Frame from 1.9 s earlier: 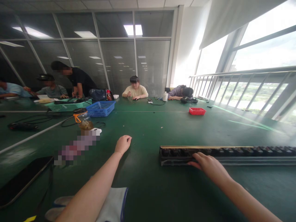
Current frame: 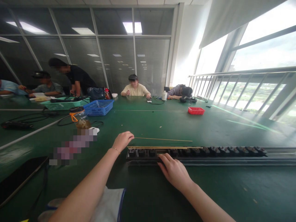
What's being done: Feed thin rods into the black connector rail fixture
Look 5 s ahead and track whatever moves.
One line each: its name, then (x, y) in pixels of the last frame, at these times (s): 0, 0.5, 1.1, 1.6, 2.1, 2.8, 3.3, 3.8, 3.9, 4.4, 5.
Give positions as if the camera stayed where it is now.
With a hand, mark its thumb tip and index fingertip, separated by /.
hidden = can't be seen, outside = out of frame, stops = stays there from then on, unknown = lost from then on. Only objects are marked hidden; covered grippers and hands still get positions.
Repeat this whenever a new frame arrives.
black connector rail fixture: (199, 156) (199, 156) (199, 156) (199, 156) (199, 156) (199, 156) (199, 156) (199, 156) (199, 156) (199, 156) (206, 156)
medium thin brass rod: (165, 147) (165, 147) (165, 147) (167, 144) (159, 142) (156, 141) stops
short thin brass rod: (158, 149) (158, 149) (158, 149) (158, 149) (158, 149) (158, 149) (156, 132) (152, 141) stops
left hand: (134, 137)/(135, 139) (135, 140)/(136, 143) (138, 139)/(138, 141) (139, 142)/(138, 144) (137, 140)/(137, 142) (139, 141)/(139, 141) (136, 135)/(137, 137) (136, 141)/(137, 141) (137, 141)/(137, 140) (132, 138)/(132, 138) (126, 138)/(127, 138)
right hand: (161, 162)/(158, 157) (161, 162)/(158, 157) (161, 162)/(158, 156) (161, 163)/(158, 156) (161, 162)/(158, 156) (161, 163)/(158, 157) (161, 163)/(158, 156) (162, 163)/(159, 156) (162, 162)/(159, 156) (161, 163)/(159, 157) (167, 160)/(167, 158)

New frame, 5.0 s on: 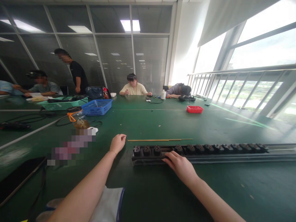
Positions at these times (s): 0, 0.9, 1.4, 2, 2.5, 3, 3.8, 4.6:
black connector rail fixture: (203, 154) (254, 154) (254, 154) (254, 154) (254, 154) (254, 154) (254, 154) (261, 154)
long thin brass rod: (163, 139) (163, 139) (162, 140) (163, 139) (215, 137) (236, 146) stops
medium thin brass rod: (155, 140) (155, 140) (154, 140) (150, 139) (208, 139) (231, 147) (168, 147) (168, 147)
short thin brass rod: (148, 141) (148, 141) (147, 140) (148, 138) (204, 142) (224, 147) (161, 148) (161, 148)
right hand: (165, 159)/(165, 157) (236, 159)/(231, 156) (156, 142)/(155, 141) (152, 143)/(152, 139) (225, 142)/(212, 134) (247, 155)/(230, 145) (239, 155)/(227, 144) (237, 158)/(237, 155)

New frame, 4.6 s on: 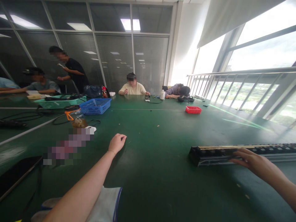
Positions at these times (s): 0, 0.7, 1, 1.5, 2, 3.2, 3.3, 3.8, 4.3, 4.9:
black connector rail fixture: (257, 154) (212, 155) (198, 154) stops
long thin brass rod: (234, 147) (234, 147) (234, 147) (234, 147) (168, 146) (157, 135) stops
medium thin brass rod: (228, 147) (228, 147) (228, 147) (228, 147) (228, 147) (228, 147) (228, 147) (228, 147) (228, 147) (167, 137)
left hand: (126, 137)/(127, 138) (126, 136)/(127, 138) (126, 137)/(127, 138) (141, 144)/(141, 145) (141, 146)/(139, 148) (131, 137)/(131, 140) (131, 137)/(131, 139) (131, 138)/(133, 140) (136, 138)/(136, 139) (136, 136)/(136, 138)
right hand: (234, 158)/(233, 155) (175, 158)/(182, 160) (162, 159)/(167, 160) (163, 160)/(164, 155) stops

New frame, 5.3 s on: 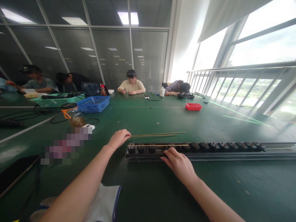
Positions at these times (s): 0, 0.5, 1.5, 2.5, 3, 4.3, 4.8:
black connector rail fixture: (197, 152) (197, 152) (197, 152) (197, 152) (201, 152) (251, 151) (251, 151)
short thin brass rod: (158, 145) (158, 145) (155, 127) (147, 135) stops
left hand: (129, 136)/(131, 138) (129, 134)/(131, 136) (135, 131)/(135, 133) (128, 137)/(127, 136) (128, 136)/(129, 135) (125, 137)/(127, 134) (122, 137)/(126, 134)
right hand: (163, 157)/(164, 153) (163, 157)/(164, 153) (163, 157)/(164, 153) (163, 156)/(164, 153) (166, 155)/(167, 155) (166, 135)/(164, 135) (145, 142)/(145, 137)

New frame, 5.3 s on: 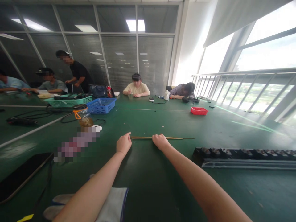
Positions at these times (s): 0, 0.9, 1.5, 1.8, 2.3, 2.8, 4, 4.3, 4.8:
black connector rail fixture: (260, 158) (260, 158) (260, 158) (260, 158) (260, 158) (275, 160) (205, 158) stops
long thin brass rod: (187, 140) (255, 150) (248, 150) (249, 150) (249, 150) (249, 150) (249, 150) (174, 148) (181, 141)
medium thin brass rod: (177, 140) (250, 150) (244, 150) (171, 148) stops
short thin brass rod: (171, 140) (241, 148) (235, 149) (164, 148) stops
left hand: (129, 136)/(131, 133) (133, 137)/(134, 134) (133, 137)/(134, 134) (133, 138)/(134, 135) (133, 138)/(134, 136) (133, 138)/(134, 136) (143, 137)/(142, 139) (143, 146)/(143, 147) (144, 137)/(143, 138)

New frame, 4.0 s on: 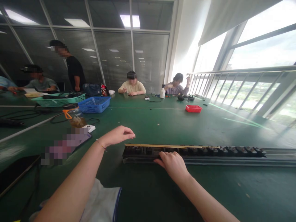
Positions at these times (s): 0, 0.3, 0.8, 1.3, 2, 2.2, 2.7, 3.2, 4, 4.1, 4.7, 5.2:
long thin brass rod: (166, 146) (167, 146) (174, 139) (157, 135) stops
medium thin brass rod: (163, 146) (163, 146) (163, 146) (163, 146) (163, 146) (163, 146) (163, 146) (157, 129) (151, 135) stops
short thin brass rod: (156, 147) (156, 147) (156, 147) (156, 147) (156, 147) (156, 147) (156, 147) (156, 147) (156, 147) (156, 147) (157, 145) (148, 136)
left hand: (135, 136)/(135, 138) (135, 145)/(135, 146) (136, 136)/(135, 137) (130, 135)/(131, 137) (129, 135)/(131, 134) (132, 133)/(133, 134) (134, 144)/(133, 145) (131, 131)/(131, 134) (128, 129)/(128, 129) (128, 123)/(127, 124) (139, 142)/(139, 144) (133, 136)/(134, 139)

